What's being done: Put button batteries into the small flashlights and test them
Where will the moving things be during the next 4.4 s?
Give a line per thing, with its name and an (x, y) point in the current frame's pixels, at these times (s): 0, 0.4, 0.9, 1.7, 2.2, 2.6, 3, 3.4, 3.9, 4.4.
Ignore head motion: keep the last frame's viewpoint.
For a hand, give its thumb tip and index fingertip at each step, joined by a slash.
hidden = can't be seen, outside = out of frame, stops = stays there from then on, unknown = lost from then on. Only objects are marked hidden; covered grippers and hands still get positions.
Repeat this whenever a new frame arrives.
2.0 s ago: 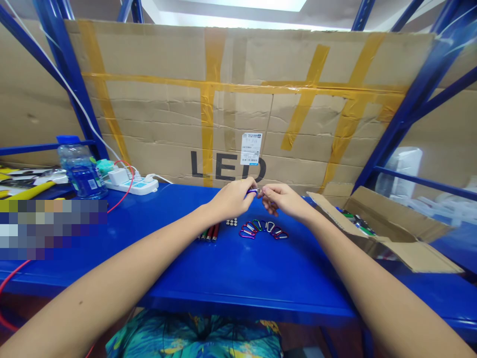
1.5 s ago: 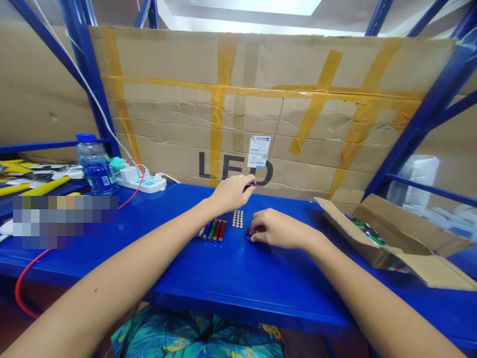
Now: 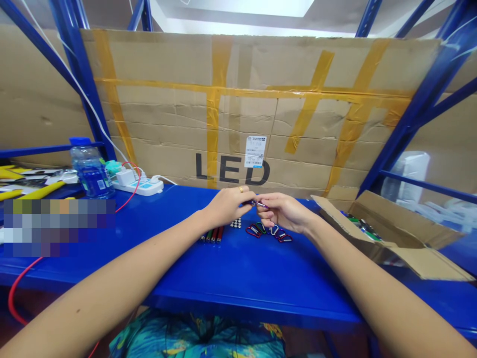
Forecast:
blue mini flashlight: (248, 203) (247, 203) (247, 204) (251, 201) (248, 197) (244, 194) (244, 192) (247, 198) (250, 203) (248, 205)
left hand: (251, 203)/(257, 201) (247, 203)/(250, 204) (248, 203)/(251, 205) (253, 204)/(252, 201) (250, 200)/(251, 196) (245, 197)/(246, 190) (246, 196)/(248, 191) (250, 203)/(256, 198) (225, 166)/(243, 178) (225, 165)/(245, 181)
right hand: (259, 205)/(255, 203) (254, 204)/(261, 214) (257, 203)/(256, 213) (259, 200)/(251, 204) (260, 197)/(251, 199) (261, 196)/(258, 197) (258, 198)/(256, 202) (253, 203)/(258, 211) stops

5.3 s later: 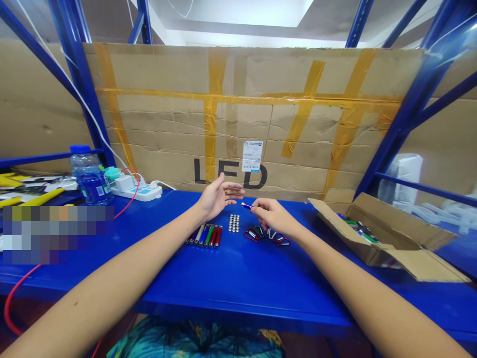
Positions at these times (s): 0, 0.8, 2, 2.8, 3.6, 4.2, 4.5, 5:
blue mini flashlight: (248, 206) (248, 207) (252, 204) (252, 203) (252, 203) (245, 200) (238, 205) (235, 212)
left hand: (224, 171)/(242, 187) (226, 172)/(243, 188) (226, 172)/(244, 189) (227, 171)/(244, 190) (228, 173)/(245, 191) (246, 203)/(246, 202) (234, 204)/(236, 204) (227, 209)/(231, 209)
right hand: (251, 209)/(254, 215) (251, 209)/(254, 214) (254, 204)/(258, 211) (254, 203)/(258, 210) (254, 203)/(256, 210) (247, 204)/(245, 208) (245, 208)/(243, 209) (244, 211)/(240, 213)

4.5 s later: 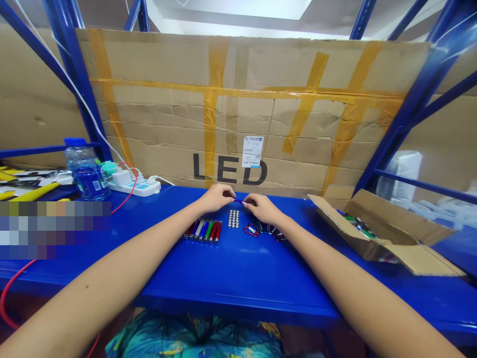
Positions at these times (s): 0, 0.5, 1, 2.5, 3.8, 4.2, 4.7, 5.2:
blue mini flashlight: (238, 201) (234, 208) (236, 209) (243, 210) stops
red mini flashlight: (218, 232) (218, 232) (218, 232) (218, 232) (257, 205) (255, 205) (253, 206) (250, 204)
left hand: (234, 200)/(235, 200) (227, 205)/(230, 205) (226, 208)/(231, 207) (218, 211)/(219, 213) (229, 226)/(237, 233) (227, 229)/(231, 230) (225, 232)/(225, 230) (245, 202)/(248, 203)
right hand: (244, 204)/(242, 205) (244, 207)/(240, 209) (245, 206)/(240, 209) (222, 250)/(229, 253) (257, 209)/(253, 202) (255, 209)/(251, 203) (254, 210)/(250, 210) (249, 212)/(248, 211)

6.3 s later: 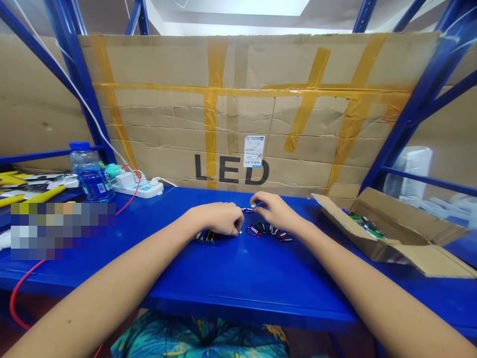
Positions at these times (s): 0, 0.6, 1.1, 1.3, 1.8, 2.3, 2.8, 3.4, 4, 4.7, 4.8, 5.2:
red mini flashlight: (256, 206) (253, 204) (255, 204) (255, 204) (255, 202) (254, 205) (253, 206) (253, 205) (240, 193) (229, 183) (234, 189) (244, 195)
left hand: (234, 232)/(237, 233) (242, 207)/(246, 207) (249, 207)/(251, 208) (251, 204)/(252, 208) (244, 204)/(247, 206) (236, 231)/(239, 237) (238, 228)/(240, 232) (249, 203)/(251, 206) (244, 192)/(243, 192) (231, 181)/(234, 180) (240, 189)/(242, 190) (250, 198)/(250, 200)
right hand: (257, 207)/(251, 207) (253, 210)/(248, 209) (251, 210)/(248, 209) (252, 209)/(249, 208) (255, 206)/(251, 205) (253, 209)/(250, 207) (254, 211)/(251, 209) (249, 212)/(249, 209) (242, 201)/(239, 196) (244, 196)/(242, 199) (257, 189)/(256, 191) (254, 193)/(254, 195)

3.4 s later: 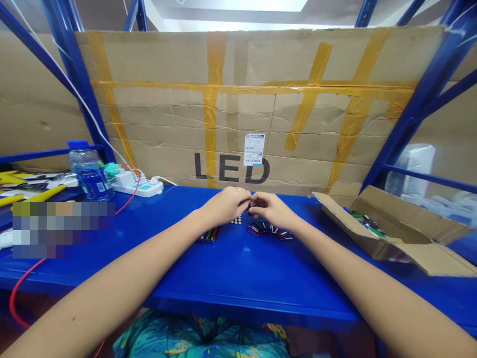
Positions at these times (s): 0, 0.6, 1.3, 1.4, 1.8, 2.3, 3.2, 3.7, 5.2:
red mini flashlight: (253, 204) (240, 191) (228, 182) (234, 188) (243, 194) (246, 195) stops
left hand: (249, 202)/(251, 204) (244, 190)/(243, 191) (230, 180)/(234, 179) (240, 188)/(242, 188) (250, 197)/(250, 198) (247, 192)/(247, 202) (247, 195)/(247, 202) (250, 199)/(249, 203) (252, 201)/(249, 202)
right hand: (249, 210)/(249, 207) (242, 200)/(239, 195) (244, 195)/(242, 197) (257, 187)/(256, 190) (254, 192)/(254, 194) (251, 194)/(255, 197) (249, 196)/(255, 200) (249, 198)/(257, 204) (247, 193)/(259, 199)

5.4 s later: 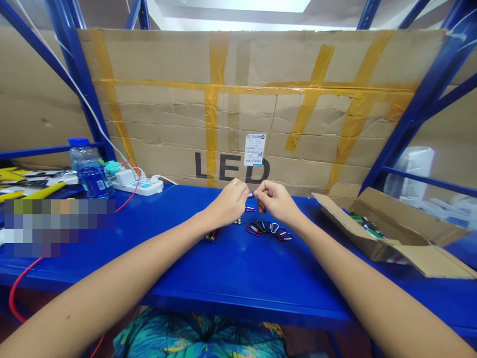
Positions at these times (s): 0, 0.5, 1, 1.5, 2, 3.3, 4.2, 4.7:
red carabiner clip: (253, 230) (253, 230) (253, 230) (248, 231) (260, 197) hidden (256, 194) (257, 195)
left hand: (248, 188)/(249, 199) (251, 196)/(248, 203) (245, 189)/(244, 192) (245, 188)/(244, 191) (248, 191)/(249, 192) (251, 195)/(249, 192) stops
right hand: (251, 191)/(259, 196) (250, 192)/(258, 197) (251, 196)/(255, 202) (252, 238)/(253, 239) (258, 200)/(258, 197) unknown

